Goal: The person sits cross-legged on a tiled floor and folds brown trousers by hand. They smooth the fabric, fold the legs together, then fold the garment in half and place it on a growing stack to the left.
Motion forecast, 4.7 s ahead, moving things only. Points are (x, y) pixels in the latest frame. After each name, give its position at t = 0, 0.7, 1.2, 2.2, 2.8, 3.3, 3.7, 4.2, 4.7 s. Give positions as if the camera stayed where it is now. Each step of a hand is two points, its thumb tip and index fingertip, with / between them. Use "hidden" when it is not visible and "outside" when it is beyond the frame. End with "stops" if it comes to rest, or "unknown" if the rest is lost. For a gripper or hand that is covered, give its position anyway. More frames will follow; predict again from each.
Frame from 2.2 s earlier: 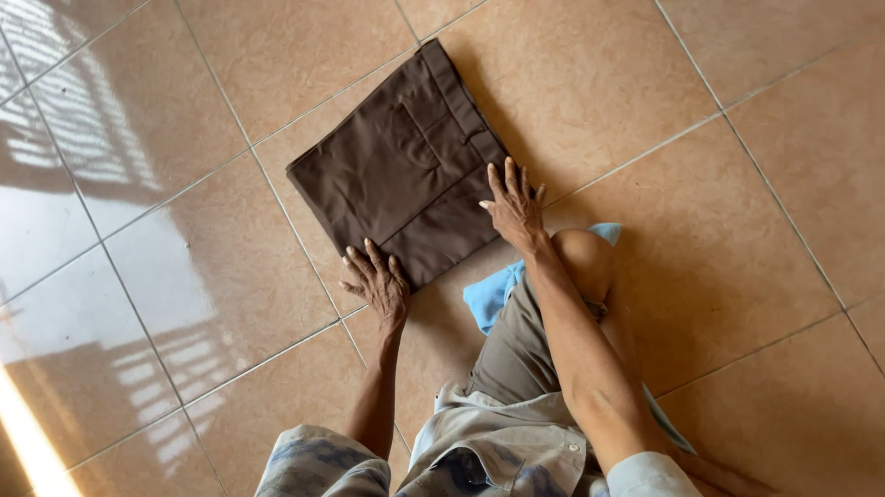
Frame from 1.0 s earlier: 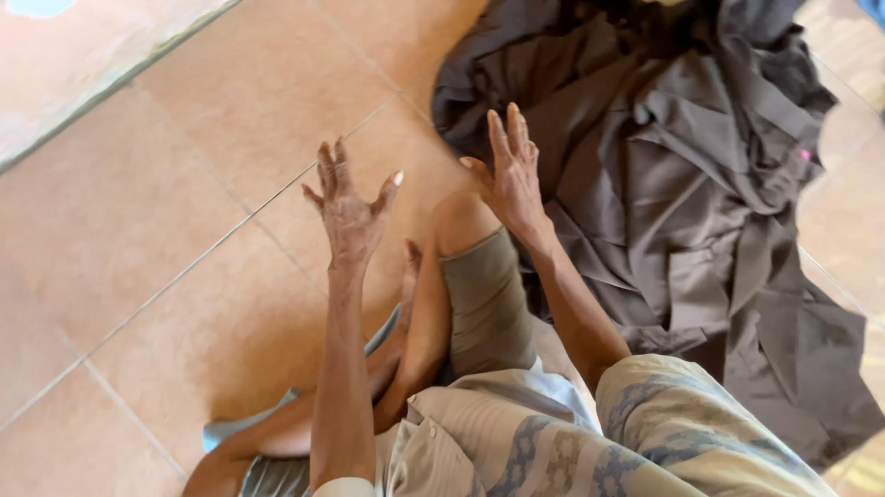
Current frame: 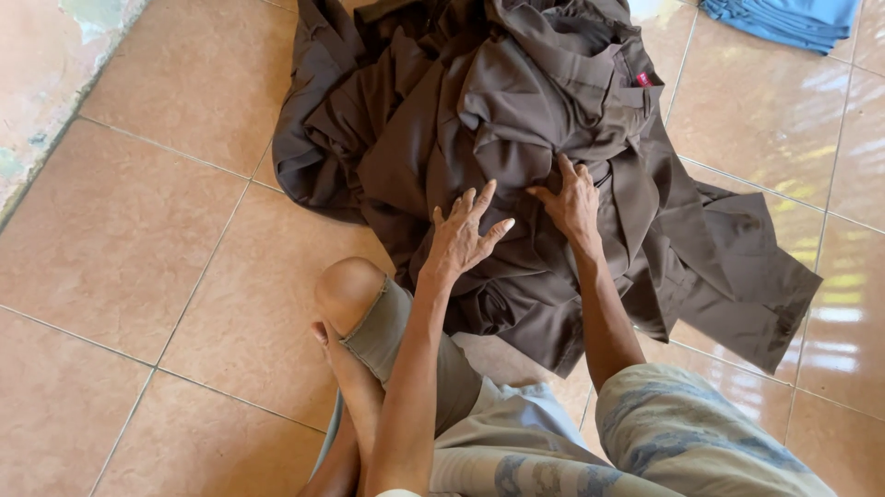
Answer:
brown trousers: (542, 97) (541, 128) (486, 127) (236, 237) (110, 463) (230, 389) (164, 438) (157, 452) (182, 493)
left hand: (512, 224)/(494, 183) (490, 218)/(474, 197) (346, 197)/(339, 191) (114, 367)/(109, 370) outside (246, 422)/(191, 449) (236, 429)/(203, 438) (181, 464)/(193, 472) (228, 491)/(203, 467)
right hand: (528, 192)/(558, 155) (466, 282)/(491, 273) (488, 217)/(561, 167) (219, 229)/(200, 187) (140, 484)/(35, 485) (313, 299)/(313, 288) (228, 427)/(189, 439) (224, 416)/(213, 381) (222, 418)/(212, 408)

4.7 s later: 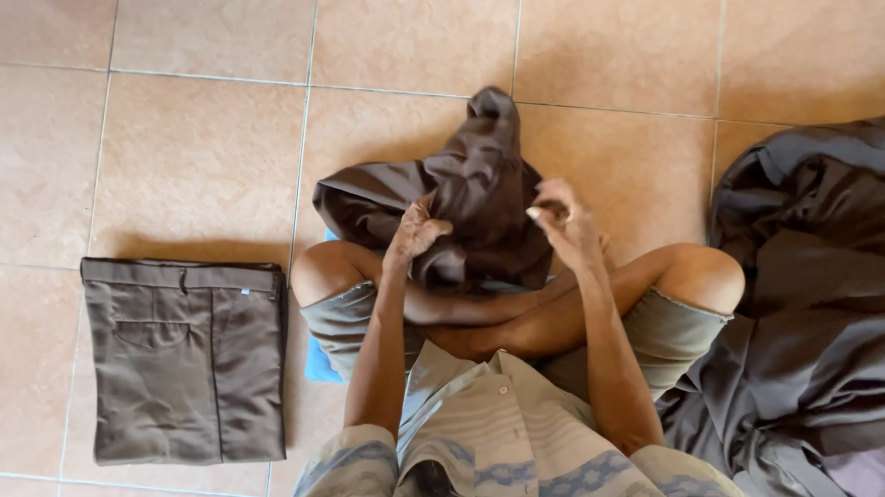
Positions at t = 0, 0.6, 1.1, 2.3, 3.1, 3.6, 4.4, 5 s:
brown trousers: (449, 196) (497, 175) (478, 158) (498, 160) (490, 168) (480, 170) (474, 172) (467, 168)
left hand: (453, 232)/(454, 197) (427, 139)/(408, 123) (431, 213)/(404, 184) (494, 220)/(475, 186) (551, 190)/(552, 173) (376, 130)/(388, 136) (383, 112)/(395, 119) (393, 98)/(401, 98)
right hand: (529, 210)/(534, 196) (580, 190)/(637, 170) (554, 200)/(561, 203) (605, 167)/(610, 155) (569, 193)/(558, 174) (528, 265)/(529, 222) (511, 255)/(507, 225) (553, 222)/(547, 229)

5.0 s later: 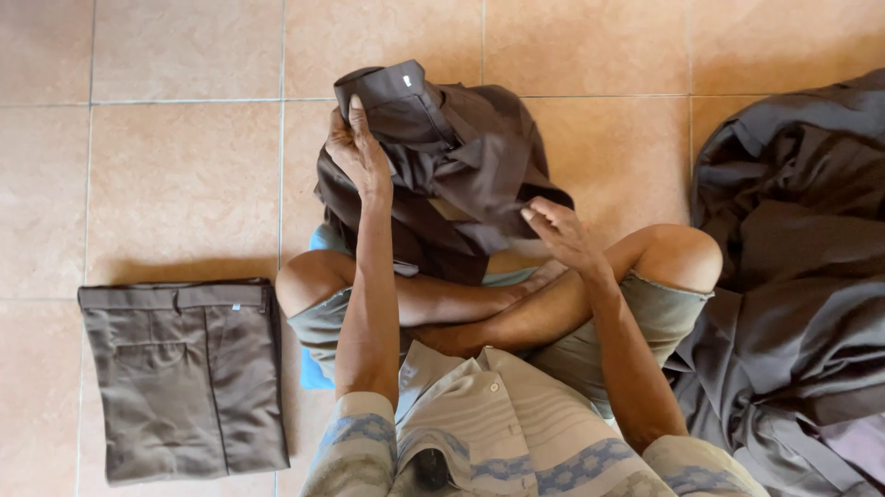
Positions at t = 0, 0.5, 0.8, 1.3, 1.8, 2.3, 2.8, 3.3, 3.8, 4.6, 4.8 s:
brown trousers: (436, 166) (461, 159) (453, 158) (414, 150) (397, 146) (432, 162) (453, 135) (461, 143) (457, 147) (451, 147) (445, 146)
left hand: (354, 104)/(363, 103) (557, 165)/(569, 146) (534, 155)/(549, 145) (353, 99)/(347, 118) (274, 114)/(277, 127) (342, 101)/(334, 111) (216, 131)/(179, 150) (248, 214)/(233, 220) (240, 210)/(231, 222) (230, 220)/(233, 228) (228, 217)/(235, 230)
right hand: (527, 212)/(522, 220) (570, 218)/(574, 188) (559, 197)/(557, 168) (419, 269)/(421, 220) (572, 195)/(578, 178) (405, 245)/(389, 225) (664, 167)/(664, 156) (545, 182)/(552, 160) (513, 161)/(510, 145) (502, 178)/(500, 174) (500, 170)/(504, 160)

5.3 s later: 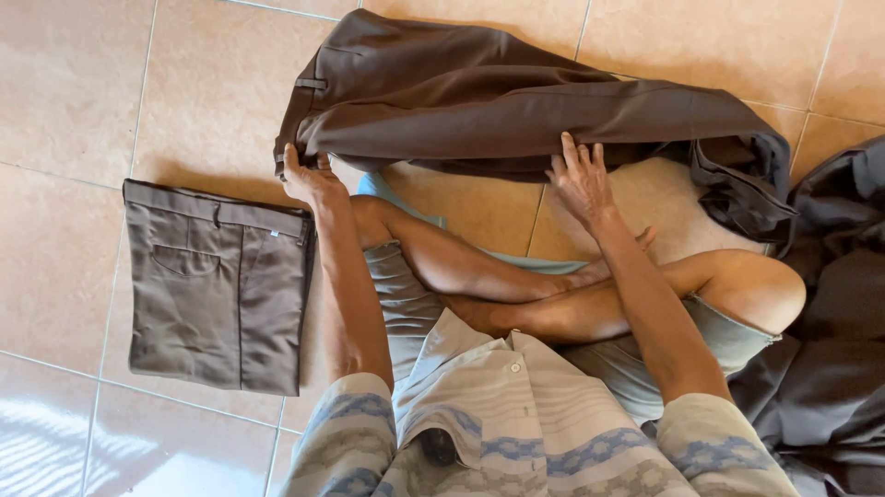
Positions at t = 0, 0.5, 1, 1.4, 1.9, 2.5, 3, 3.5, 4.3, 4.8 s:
brown trousers: (519, 113) (532, 103) (554, 119) (544, 118) (501, 118) (541, 81) (511, 115) (478, 104) (465, 105) (464, 109)
left hand: (285, 142)/(290, 151) (320, 134)/(316, 140) (353, 135)/(302, 140) (545, 140)/(560, 125) (397, 84)/(407, 67) (354, 24)/outside (378, 178)/(384, 171) (445, 173)/(434, 127) (419, 173)/(419, 169) (423, 182)/(427, 181)
right hand: (550, 167)/(558, 160) (709, 127)/(696, 114) (646, 140)/(646, 136) (607, 134)/(604, 129) (620, 146)/(626, 138) (790, 89)/(800, 57) (635, 210)/(637, 168) (592, 195)/(598, 170) (653, 159)/(661, 154) (645, 175)/(653, 176)

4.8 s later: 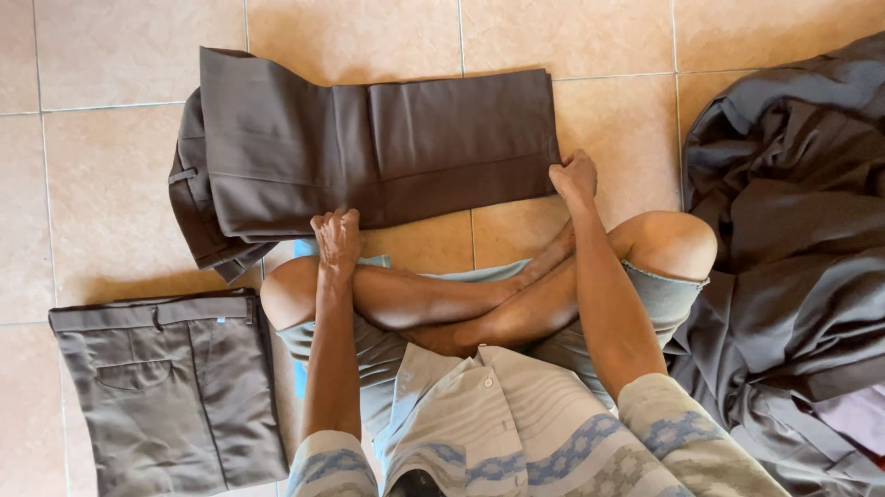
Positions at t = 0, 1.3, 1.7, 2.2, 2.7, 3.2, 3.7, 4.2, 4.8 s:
brown trousers: (371, 152) (359, 155) (358, 152) (324, 153) (369, 145) (409, 140) (367, 143) (359, 147) (427, 152)
left hand: (352, 229)/(355, 228) (394, 214)/(375, 185) (393, 198)/(372, 168) (405, 216)/(375, 172) (406, 217)/(387, 181) (404, 223)/(396, 189) (406, 225)/(395, 191) (406, 226)/(393, 203) (400, 210)/(386, 197)
right hand: (555, 167)/(562, 166) (576, 152)/(585, 151) (557, 160)/(571, 161) (479, 138)/(486, 145) (565, 139)/(573, 138) (549, 147)/(567, 139) (419, 148)/(415, 133) (517, 146)/(528, 149) (529, 150)/(542, 149)

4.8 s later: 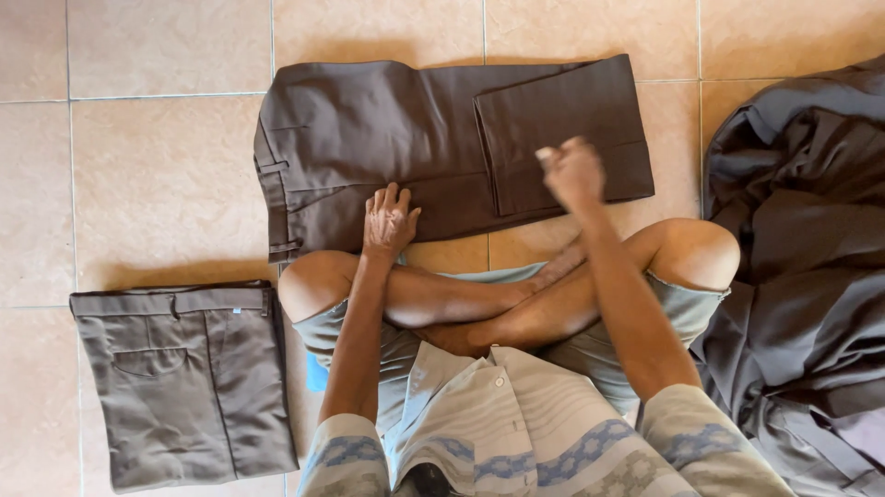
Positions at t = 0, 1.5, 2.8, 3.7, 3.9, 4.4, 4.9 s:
brown trousers: (449, 152) (430, 144) (370, 152) (405, 154) (385, 153) (390, 156) (414, 155)
left hand: (420, 209)/(407, 195) (465, 188)/(443, 175) (417, 159)/(422, 156) (460, 154)/(454, 139) (359, 154)/(338, 126) (326, 194)/(312, 198) (343, 193)/(342, 196)
right hand: (552, 153)/(565, 153) (545, 152)/(548, 142) (461, 150)/(471, 145) (556, 171)/(546, 176) (541, 175)/(536, 177) (467, 173)/(480, 171) (487, 178)/(506, 178)

